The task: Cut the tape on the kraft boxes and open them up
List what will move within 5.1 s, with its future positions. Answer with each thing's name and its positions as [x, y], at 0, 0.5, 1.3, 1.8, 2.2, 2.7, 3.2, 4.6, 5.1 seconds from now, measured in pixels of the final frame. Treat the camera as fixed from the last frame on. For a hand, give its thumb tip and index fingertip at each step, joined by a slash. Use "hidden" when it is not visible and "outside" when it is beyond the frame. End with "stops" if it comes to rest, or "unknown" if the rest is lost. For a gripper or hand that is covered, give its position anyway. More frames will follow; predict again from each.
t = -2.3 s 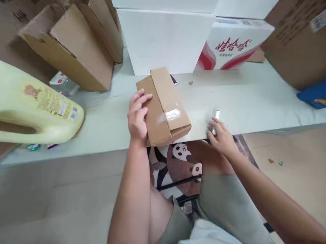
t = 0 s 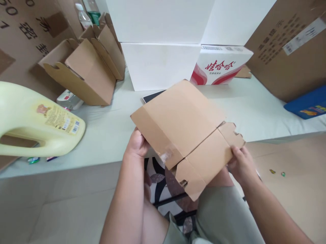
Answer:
kraft cardboard box: [186, 136] [257, 122] [246, 68] stops
kraft cardboard box: [84, 73] [84, 73] [84, 73] [84, 73] [84, 73] [114, 91] [172, 127] [185, 121] [183, 124]
left hand: [155, 124]/[155, 122] [151, 117]/[155, 113] [149, 113]/[152, 113] [114, 125]/[116, 124] [102, 128]/[102, 128] [88, 135]/[89, 137] [103, 129]/[129, 120] [178, 117]/[170, 104] [178, 143]/[171, 116]
right hand: [228, 146]/[228, 141] [275, 144]/[273, 149] [230, 118]/[232, 113] [223, 109]/[220, 111] [108, 85]/[97, 83] [121, 92]/[115, 92] [204, 121]/[203, 118] [225, 125]/[223, 113] [225, 126]/[220, 116]

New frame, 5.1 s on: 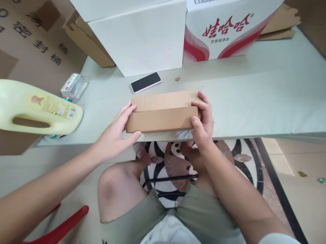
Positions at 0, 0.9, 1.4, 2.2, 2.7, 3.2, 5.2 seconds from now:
kraft cardboard box: [163, 113] [166, 115] [152, 104] [173, 109] [171, 110] [175, 108] [160, 110]
white utility knife: [194, 123] [194, 123] [194, 123] [197, 120] [199, 118] [245, 118] [197, 109]
left hand: [139, 134]/[136, 106] [163, 135]/[160, 106] [129, 114]/[142, 109] [176, 85]/[178, 69] [180, 92]/[184, 79] [180, 90]/[183, 77] [129, 104]/[127, 102]
right hand: [192, 118]/[189, 105] [194, 114]/[189, 92] [184, 120]/[177, 103] [189, 112]/[183, 101] [196, 123]/[198, 111] [226, 118]/[221, 106] [192, 108]/[191, 102]

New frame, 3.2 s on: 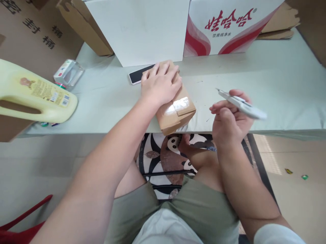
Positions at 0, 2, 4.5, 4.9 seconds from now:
kraft cardboard box: [173, 102] [158, 103] [142, 109] [142, 100]
white utility knife: [242, 105] [195, 102] [189, 99] [189, 99]
left hand: [180, 81]/[182, 69] [126, 93]/[125, 92] [100, 86]/[114, 95] [109, 93]/[113, 94]
right hand: [223, 108]/[219, 96] [191, 101]/[189, 96] [181, 103]/[186, 104] [175, 104]/[180, 107]

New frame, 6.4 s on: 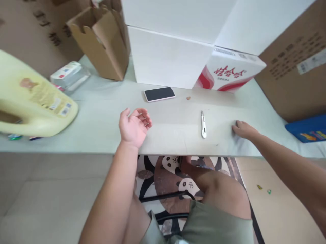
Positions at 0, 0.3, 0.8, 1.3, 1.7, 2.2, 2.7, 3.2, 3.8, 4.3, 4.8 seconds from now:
kraft cardboard box: [101, 44] [101, 44] [103, 51] [141, 109] [170, 117] [181, 118] [179, 123] [179, 125] [180, 125] [179, 122] [179, 125]
left hand: [127, 105]/[142, 112] [105, 107]/[120, 111] [83, 104]/[99, 110] [67, 109]/[77, 108] [123, 105]/[137, 104] [144, 101]/[150, 115] [157, 107]/[145, 99] [153, 110]/[157, 106] [152, 111]/[154, 102] stops
right hand: [231, 125]/[232, 121] [190, 107]/[187, 104] [88, 45]/[98, 50] [171, 115]/[168, 124] [193, 134]/[187, 129] [203, 136]/[216, 122] [206, 135]/[211, 127] [211, 136]/[203, 129] [212, 136]/[217, 118] [208, 126]/[208, 121] [212, 128]/[206, 124]

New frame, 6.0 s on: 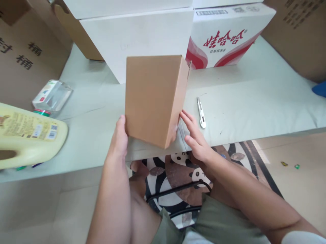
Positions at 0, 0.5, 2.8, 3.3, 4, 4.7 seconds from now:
kraft cardboard box: [155, 100] [172, 104] [163, 118] [163, 119] [163, 118] [153, 110]
white utility knife: [201, 113] [201, 113] [208, 158] [211, 165] [200, 104] [195, 107]
left hand: [122, 113]/[136, 116] [152, 122]/[159, 124] [148, 131]/[157, 114] [145, 131]/[157, 114] [144, 131]/[153, 114] [113, 118]/[126, 116]
right hand: [183, 139]/[179, 113] [195, 136]/[190, 114] [209, 172]/[204, 171] [212, 182]/[201, 172] [197, 124]/[194, 116] [189, 123]/[179, 129]

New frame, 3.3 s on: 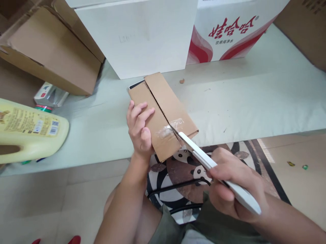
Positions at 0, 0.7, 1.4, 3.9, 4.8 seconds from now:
kraft cardboard box: [163, 115] [163, 115] [154, 106] [157, 122] [156, 114]
white utility knife: [214, 167] [203, 100] [197, 103] stops
left hand: [143, 128]/[156, 111] [143, 128]/[153, 110] [111, 114]/[125, 113] [119, 115]/[120, 120] [111, 122]/[111, 116]
right hand: [214, 185]/[201, 173] [199, 122]/[196, 113] [190, 120]/[180, 127] [210, 115]/[205, 113] [204, 108]/[199, 112]

